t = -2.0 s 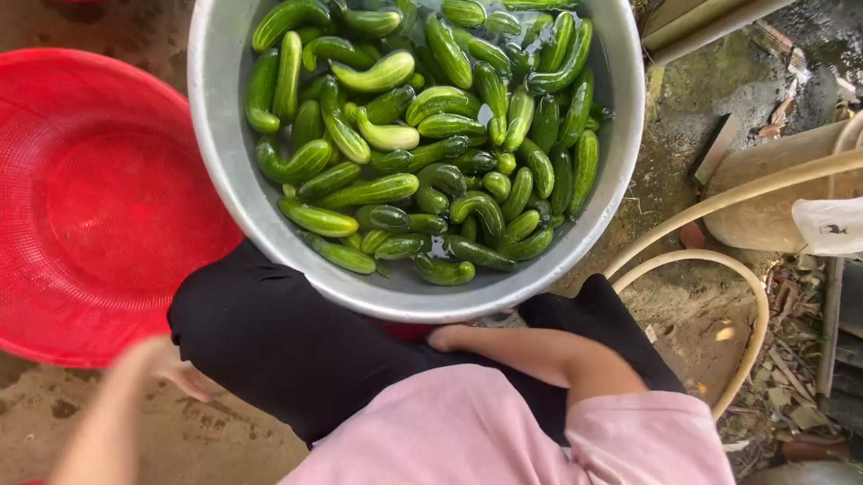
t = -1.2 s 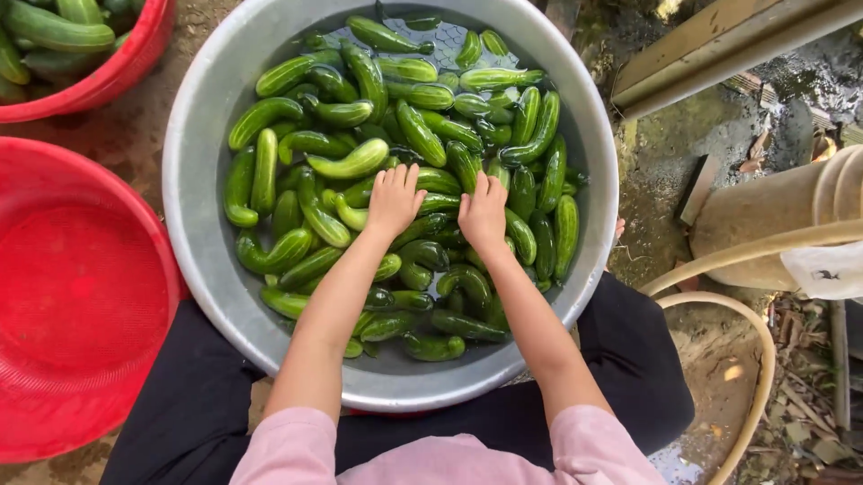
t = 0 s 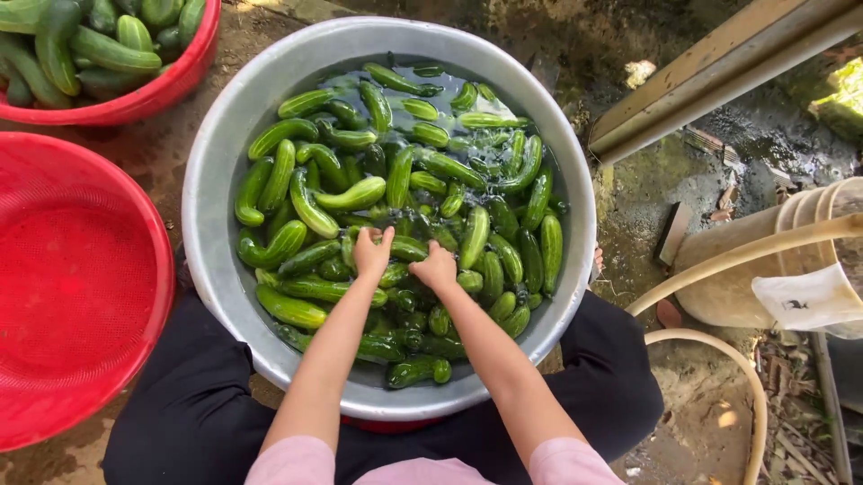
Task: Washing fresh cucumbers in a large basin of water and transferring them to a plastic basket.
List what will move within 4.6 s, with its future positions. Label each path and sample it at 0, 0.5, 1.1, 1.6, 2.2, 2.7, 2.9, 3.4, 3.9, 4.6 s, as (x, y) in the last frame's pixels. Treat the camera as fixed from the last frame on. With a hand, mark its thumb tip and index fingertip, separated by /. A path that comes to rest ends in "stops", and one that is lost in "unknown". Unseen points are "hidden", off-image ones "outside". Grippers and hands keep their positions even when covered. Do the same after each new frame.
curved green cucumber: (407, 248) (396, 261) (392, 262) (397, 263) (393, 267) (397, 257) (391, 252) (387, 249) (392, 260) (401, 270)
left hand: (393, 226)/(377, 233) (395, 236)/(366, 230) (402, 246)/(377, 237) (390, 233)/(391, 234) (384, 232)/(381, 247) (403, 234)/(386, 241) (394, 222)/(384, 232) (381, 225)/(367, 240) (401, 245)/(378, 240) (414, 256)/(398, 256)
right hand: (410, 269)/(425, 247) (400, 294)/(412, 265) (408, 303)/(411, 272) (394, 287)/(410, 272) (401, 269)/(411, 282) (396, 293)/(410, 272) (387, 285)/(404, 269) (396, 287)/(402, 255) (387, 302)/(405, 271) (397, 313)/(413, 291)

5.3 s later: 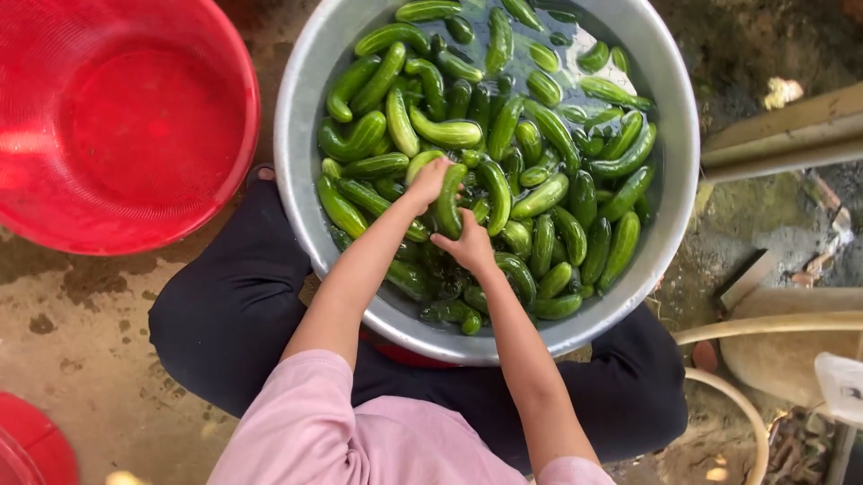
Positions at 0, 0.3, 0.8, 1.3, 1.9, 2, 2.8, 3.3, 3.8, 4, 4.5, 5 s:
curved green cucumber: (449, 199) (452, 196) (429, 170) (433, 181) (431, 175) (431, 175) (453, 170) (455, 171) (461, 184) (459, 179) (436, 168) (141, 101)
green cucumber: hidden hidden (441, 225) (461, 207) (452, 211) (448, 206) (460, 204) (459, 198) (452, 214) (442, 207) (416, 197) (181, 107)
left hand: (456, 158)/(459, 167) (466, 187)/(452, 169) (454, 173)/(420, 148) (446, 193)/(419, 174) (445, 170)/(418, 174) (437, 177)/(416, 181) (463, 177)/(450, 158) (466, 185)/(445, 161) (469, 192)/(446, 179) (445, 181)/(449, 165) (409, 157)/(427, 140) (133, 112)/(150, 97)
right hand: (435, 236)/(455, 214) (454, 213)/(461, 213) (450, 226)/(450, 206) (465, 219)/(492, 197) (465, 201)/(448, 228) (449, 213)/(448, 230) (449, 209)/(459, 201) (451, 216)/(471, 191) (446, 232)/(470, 216) (452, 233)/(460, 211) (471, 203)/(471, 194) (509, 197)/(492, 200)

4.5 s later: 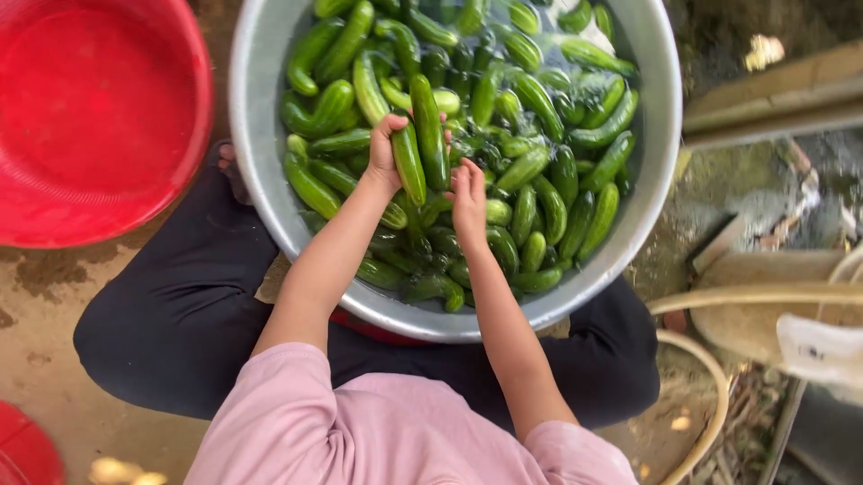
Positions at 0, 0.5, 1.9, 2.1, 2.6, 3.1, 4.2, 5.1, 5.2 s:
curved green cucumber: (429, 131) (85, 37) (226, 127) stops
green cucumber: (407, 162) (140, 50) hidden hidden hidden hidden hidden hidden hidden
pale green cucumber: (419, 141) (419, 141) (433, 165) (446, 163) (459, 163) (510, 139) (465, 170) stops
dark green tapered cucumber: hidden hidden hidden hidden hidden (482, 129) (466, 158) (459, 174) (455, 174)
left hand: (400, 118)/(420, 100) (90, 55)/(107, 40) (427, 170)/(414, 135) (436, 151)/(432, 143) (459, 138)/(444, 141) (451, 131)/(448, 132) (437, 156)/(430, 138) (445, 168)/(418, 168) (430, 159)/(427, 162)
right hand: (463, 169)/(462, 160) (500, 165)/(483, 168) (431, 192)/(445, 185) (442, 173)/(438, 174) (435, 181)/(456, 158) (510, 147)/(494, 149) (455, 165)/(449, 173) (457, 172)/(465, 183) (447, 174)/(460, 173)

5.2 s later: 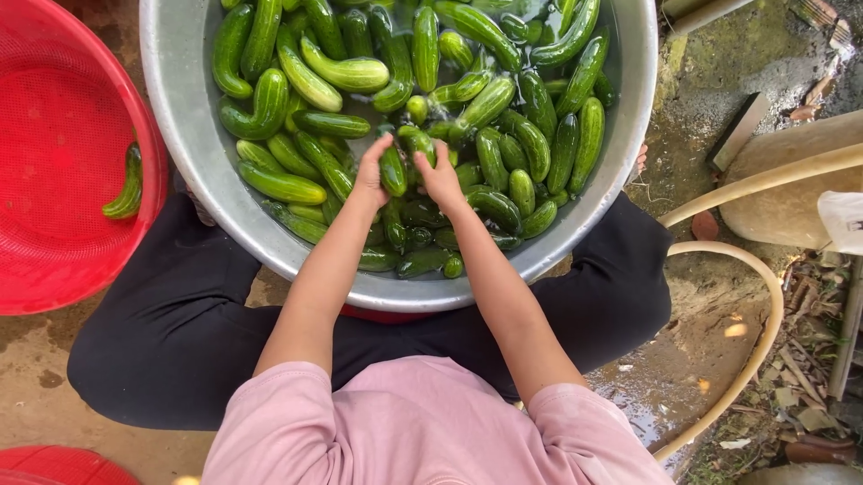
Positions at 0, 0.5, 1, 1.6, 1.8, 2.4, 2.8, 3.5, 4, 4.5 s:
pale green cucumber: (419, 144) (414, 147) (423, 115) (299, 63) (72, 56) (126, 136) (47, 51) stops
dark green tapered cucumber: (391, 164) (395, 161) (382, 134) (316, 123) (108, 99) (145, 153) (62, 170) stops
short dark green cucumber: hidden hidden hidden hidden hidden hidden hidden (377, 110) (397, 146) (411, 138)
left hand: (394, 138)/(395, 140) (407, 143)/(406, 119) (394, 135)/(402, 99) (296, 85)/(310, 49) (78, 79)/(84, 55) (99, 156)/(98, 168) (359, 133)/(358, 93) (356, 95)/(380, 108) (406, 130)/(378, 110) (424, 140)/(411, 125)
right hand: (416, 149)/(432, 142) (431, 138)/(431, 147) (447, 126)/(425, 151) (477, 119)/(457, 129) (496, 114)/(476, 124) (446, 143)/(439, 150) (410, 166)/(415, 167) (399, 126)/(383, 123) (404, 173)/(415, 150) (400, 179)/(423, 155)

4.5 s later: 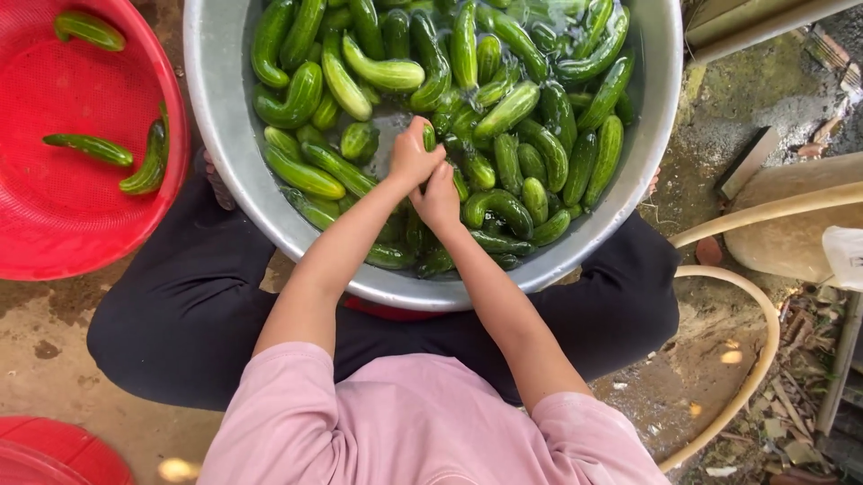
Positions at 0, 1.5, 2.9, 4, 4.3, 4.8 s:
short dark green cucumber: (427, 143) (415, 135) (406, 169) (408, 147) (408, 150) (402, 146)
left hand: (440, 146)/(429, 130) (419, 108)/(410, 100) (402, 130)/(386, 134) (423, 132)/(403, 118) (424, 136)/(413, 129) (414, 127)/(391, 116)
right hand: (414, 183)/(437, 160) (436, 138)/(415, 164) (404, 183)/(425, 172) (408, 177)/(427, 162) (395, 182)/(406, 176) (397, 174)/(415, 163)

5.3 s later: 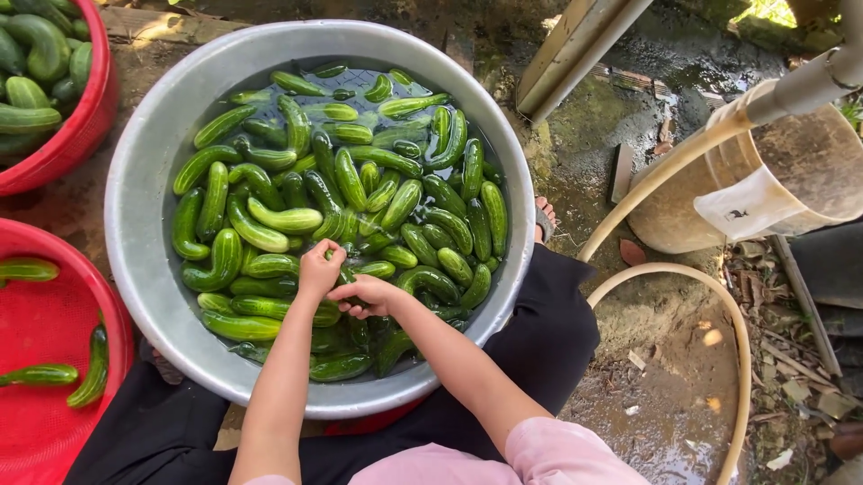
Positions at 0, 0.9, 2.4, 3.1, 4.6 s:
short dark green cucumber: (343, 275) (349, 283) (337, 279) (259, 261) (50, 360)
left hand: (343, 253)/(342, 256) (349, 264)/(340, 280) (343, 260)/(337, 258) (226, 241)/(248, 247) (337, 247)/(325, 249)
right hand: (332, 294)/(338, 295) (358, 297)/(359, 286) (333, 299)/(339, 299) (348, 276)/(358, 267) (376, 262)/(369, 275)

